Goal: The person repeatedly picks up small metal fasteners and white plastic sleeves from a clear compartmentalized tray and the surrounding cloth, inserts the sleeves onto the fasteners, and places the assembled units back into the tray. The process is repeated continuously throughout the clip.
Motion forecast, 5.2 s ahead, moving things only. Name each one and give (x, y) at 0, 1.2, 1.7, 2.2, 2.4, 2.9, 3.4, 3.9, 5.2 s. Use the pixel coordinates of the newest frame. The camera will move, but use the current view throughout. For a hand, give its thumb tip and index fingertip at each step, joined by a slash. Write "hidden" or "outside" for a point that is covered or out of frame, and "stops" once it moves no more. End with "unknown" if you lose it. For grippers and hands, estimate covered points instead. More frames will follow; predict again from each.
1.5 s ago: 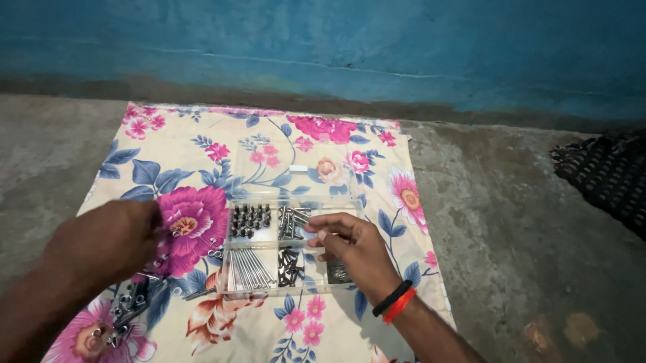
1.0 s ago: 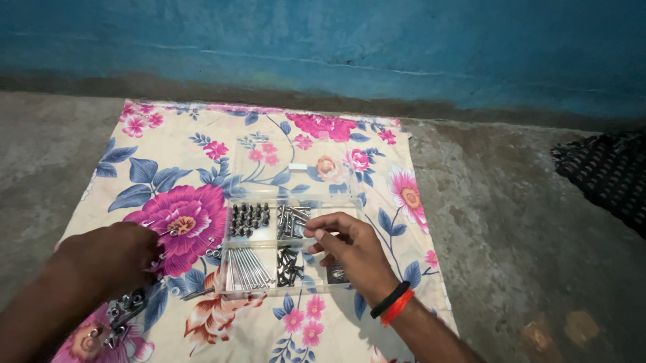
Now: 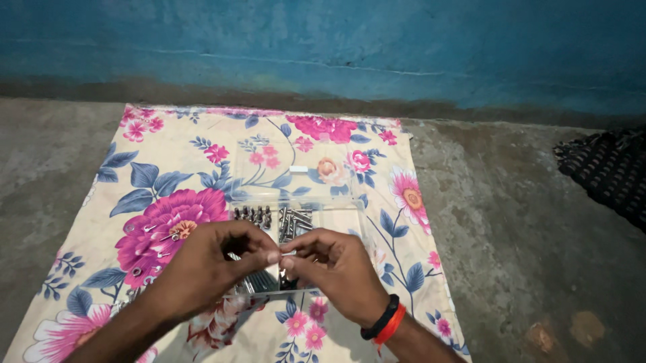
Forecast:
small silver bolt: (286, 254) (306, 255) (306, 247) (309, 244) (306, 239) (303, 248) (302, 229) (294, 241) (298, 241)
small silver bolt: hidden hidden hidden hidden (172, 220) (268, 233) (292, 229) (286, 235) (291, 234)
left hand: (273, 254)/(275, 253) (147, 283)/(134, 276) (157, 267)/(149, 255) (151, 282)/(139, 272) (180, 231)/(168, 231) (252, 230)/(253, 231) (287, 241)/(289, 236) (293, 252)/(291, 243) (288, 246)/(286, 228)
right hand: (290, 260)/(287, 249) (310, 242)/(315, 257) (307, 248)/(308, 251) (308, 251)/(306, 241) (307, 245)/(304, 242) (308, 249)/(310, 244) (312, 241)/(309, 229) (303, 248)/(302, 239) (307, 243)/(299, 231)

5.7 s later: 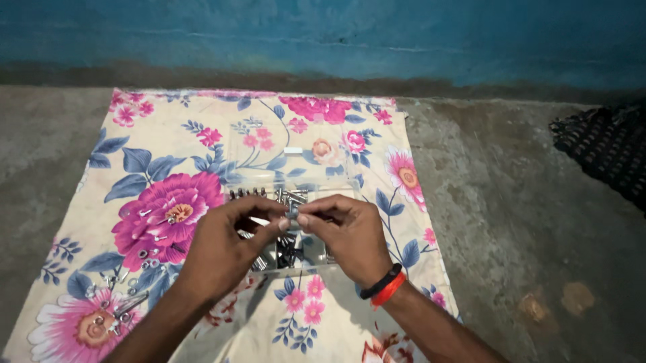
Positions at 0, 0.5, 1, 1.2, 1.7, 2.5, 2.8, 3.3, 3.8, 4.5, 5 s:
small silver bolt: (296, 217) (294, 210) (294, 212) (306, 205) (318, 200) (309, 205) (310, 204) (304, 204) (297, 206) hidden hidden
small silver bolt: (290, 215) (292, 205) (292, 208) (307, 194) (315, 197) (307, 203) (307, 203) (301, 202) (294, 203) hidden hidden
left hand: (283, 227)/(284, 211) (278, 218)/(276, 203) (283, 221)/(284, 201) (265, 212)/(263, 183) (253, 232)/(237, 178) (261, 281)/(248, 184) (263, 280)/(247, 183) (262, 276)/(246, 184) (274, 278)/(271, 192) (224, 212)/(210, 176) (217, 214)/(214, 203)
right hand: (305, 219)/(302, 209) (309, 215)/(301, 198) (309, 216)/(303, 202) (324, 199)/(318, 192) (326, 204)/(324, 197) (321, 209)/(315, 201) (321, 208)/(315, 200) (315, 212)/(310, 200) (316, 218)/(302, 202) (360, 201)/(370, 191) (368, 203)/(373, 198)

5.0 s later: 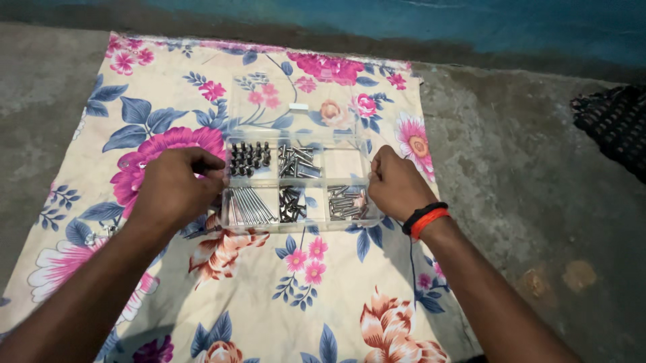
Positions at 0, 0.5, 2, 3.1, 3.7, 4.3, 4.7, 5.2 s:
long silver bolt: hidden hidden (204, 238) (204, 238) (209, 234) (218, 231) (246, 187) (273, 202)
left hand: (219, 177)/(217, 166) (226, 185)/(221, 172) (158, 206)/(157, 192) (139, 272)/(127, 249) (201, 240)/(196, 225) (210, 243)/(200, 231) (246, 192)/(242, 190) (282, 207)/(283, 210)
right hand: (374, 175)/(378, 171) (375, 183)/(378, 177) (323, 190)/(322, 182) (313, 198)/(312, 192) (310, 200)/(311, 195) (324, 187)/(323, 181) (315, 176)/(310, 165) (291, 221)/(285, 198)

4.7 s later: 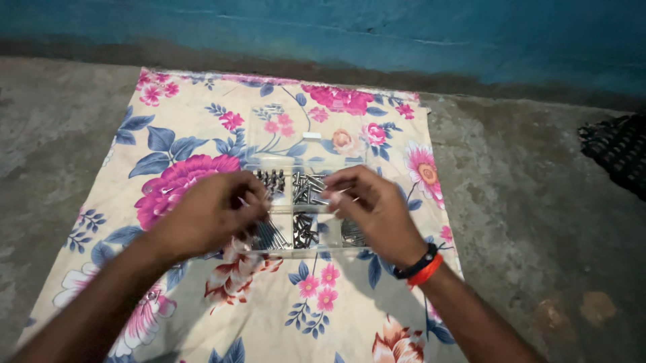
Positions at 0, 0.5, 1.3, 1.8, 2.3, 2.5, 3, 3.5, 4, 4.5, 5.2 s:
long silver bolt: (264, 206) (290, 222) (311, 207) (313, 214) (318, 207) (323, 203) (313, 206) (312, 202) (310, 198) (291, 194) (288, 193)
silver bolt: hidden (303, 225) (324, 204) (321, 212) (323, 203) (328, 199) (321, 205) (319, 200) hidden hidden hidden
left hand: (265, 211)/(261, 209) (301, 228)/(301, 230) (307, 214)/(307, 184) (312, 224)/(315, 205) (308, 210)/(312, 200) (315, 210)/(318, 200) (312, 216)/(311, 206) (312, 217)/(311, 199) (297, 203)/(300, 194) (282, 196)/(284, 197) (278, 194)/(278, 192)
right hand: (333, 197)/(328, 186) (309, 242)/(304, 219) (342, 213)/(339, 204) (338, 219)/(325, 205) (336, 214)/(323, 199) (343, 211)/(332, 197) (337, 216)/(327, 200) (338, 211)/(330, 201) (352, 198)/(345, 188) (340, 247)/(326, 227) (340, 254)/(329, 236)

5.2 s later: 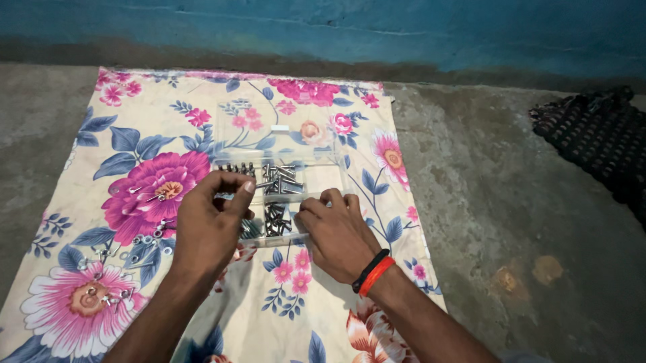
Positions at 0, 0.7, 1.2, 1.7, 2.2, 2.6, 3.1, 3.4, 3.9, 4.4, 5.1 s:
long silver bolt: (260, 186) (227, 179) (274, 202) (276, 200) (279, 203) (286, 201) (285, 199) (285, 198) (283, 198) (284, 199) (264, 205)
silver bolt: hidden (315, 198) (298, 195) (305, 192) (294, 198) (294, 202) (293, 201) (293, 200) (293, 201) (294, 201) (300, 189)
left hand: (251, 187)/(251, 185) (226, 184)/(232, 182) (271, 206)/(270, 204) (282, 211)/(286, 194) (283, 211)/(289, 196) (287, 210)/(287, 201) (286, 211)/(284, 197) (285, 210)/(285, 198) (285, 210)/(284, 203) (287, 211)/(286, 205) (281, 205)/(279, 200)
right hand: (312, 238)/(301, 223) (318, 193)/(316, 192) (308, 202)/(310, 195) (309, 197)/(300, 185) (302, 210)/(295, 191) (301, 214)/(297, 201) (302, 211)/(299, 199) (301, 209)/(300, 196) (299, 212)/(300, 200) (299, 213)/(297, 199) (309, 197)/(305, 193)

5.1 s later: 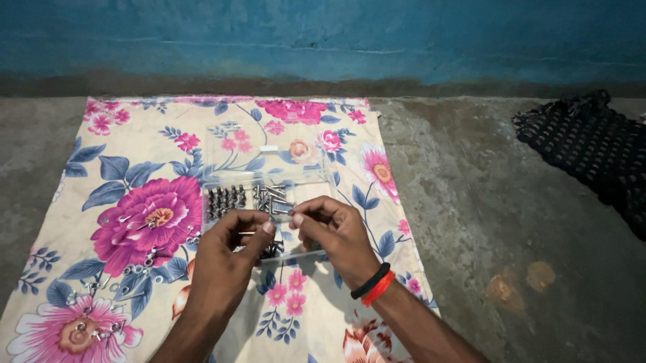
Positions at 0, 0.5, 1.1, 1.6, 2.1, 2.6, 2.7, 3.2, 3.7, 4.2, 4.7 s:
long silver bolt: (254, 231) (259, 230) (260, 229) (247, 227) (253, 242) (263, 242) (262, 241) (247, 237) (248, 240) (269, 249) hidden
silver bolt: (290, 213) (296, 223) (295, 223) (299, 229) (297, 216) (286, 238) (287, 238) (300, 217) (294, 222) (289, 217) (290, 210)
left hand: (271, 230)/(269, 224) (274, 233)/(275, 223) (273, 231)/(277, 223) (247, 223)/(259, 244) (266, 233)/(268, 243) (274, 242)/(275, 238) (275, 242)/(275, 238) (262, 232)/(260, 230) (264, 233)/(261, 232) (282, 247)/(282, 242) (231, 203)/(233, 195)
right hand: (298, 220)/(294, 216) (290, 230)/(289, 220) (288, 230)/(286, 220) (295, 232)/(301, 231) (299, 222)/(298, 213) (288, 244)/(276, 229) (286, 245)/(278, 230) (302, 218)/(302, 223) (299, 224)/(297, 222) (302, 221)/(290, 208) (315, 210)/(304, 202)

